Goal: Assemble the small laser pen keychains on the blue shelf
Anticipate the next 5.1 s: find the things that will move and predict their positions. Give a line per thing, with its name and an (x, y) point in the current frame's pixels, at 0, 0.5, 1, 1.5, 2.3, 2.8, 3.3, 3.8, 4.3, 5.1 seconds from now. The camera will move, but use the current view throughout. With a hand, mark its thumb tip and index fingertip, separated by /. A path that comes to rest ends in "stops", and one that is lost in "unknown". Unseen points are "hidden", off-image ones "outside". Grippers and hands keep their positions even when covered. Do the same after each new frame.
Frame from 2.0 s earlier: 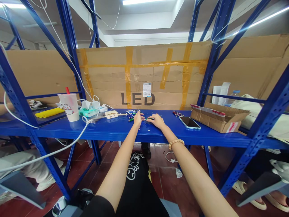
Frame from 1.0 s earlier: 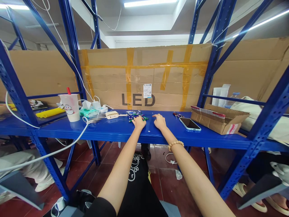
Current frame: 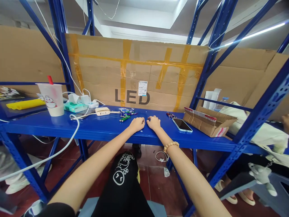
red laser pen body: hidden hidden hidden (160, 113) (143, 116) stops
left hand: (146, 123)/(145, 122) (140, 127)/(140, 130) (139, 119)/(140, 122) (142, 118)/(143, 119) (142, 116)/(144, 118) (141, 115)/(143, 115) (142, 115)/(141, 118) stops
right hand: (147, 120)/(149, 118) (152, 121)/(149, 120) (171, 110)/(171, 111) (163, 114)/(163, 114) (167, 101)/(166, 101) (170, 117)/(168, 117) (148, 115)/(147, 116) (143, 114)/(143, 116) (144, 118)/(141, 117) (161, 115)/(162, 115)

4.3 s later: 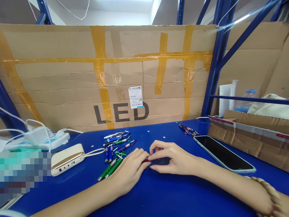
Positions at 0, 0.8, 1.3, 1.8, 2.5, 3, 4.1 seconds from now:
right hand: (153, 168)/(147, 163) (174, 136)/(174, 134) (162, 147)/(157, 139) (154, 158)/(148, 147) (153, 165)/(151, 159) (159, 142)/(155, 138) (179, 139)/(178, 140)

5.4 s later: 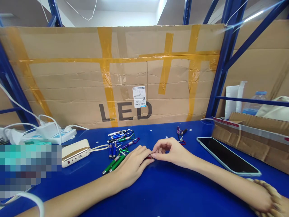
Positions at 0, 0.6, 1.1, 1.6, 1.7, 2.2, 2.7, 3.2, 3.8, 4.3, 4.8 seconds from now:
red carabiner clip with end cap: (182, 142) (182, 142) (181, 136) (165, 146) (168, 147) (160, 150) (157, 152) (152, 148) stops
left hand: (153, 158)/(151, 163) (151, 155)/(150, 160) (151, 155)/(149, 161) (151, 158)/(155, 160) (151, 158)/(156, 158) (151, 154)/(151, 161) (153, 157)/(155, 159) (149, 152)/(151, 150) (149, 151)/(149, 156) (150, 153)/(150, 153) (151, 154)/(150, 154)
right hand: (152, 158)/(153, 156) (179, 125)/(177, 124) (174, 130)/(172, 128) (160, 135)/(158, 133) (158, 138)/(156, 135) (155, 155)/(148, 144) (155, 155)/(153, 153) (155, 147)/(146, 144) (156, 143)/(151, 143) stops

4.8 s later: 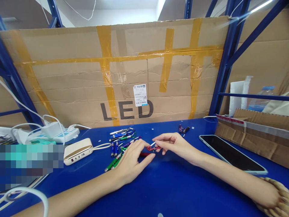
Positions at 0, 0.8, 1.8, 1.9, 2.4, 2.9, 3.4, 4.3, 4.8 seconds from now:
right hand: (156, 143)/(152, 141) (155, 141)/(154, 144) (154, 148)/(150, 146) (154, 147)/(151, 146) (157, 144)/(154, 144) (155, 152)/(153, 148) (155, 151)/(148, 149) (155, 152)/(151, 146) (155, 154)/(148, 152)

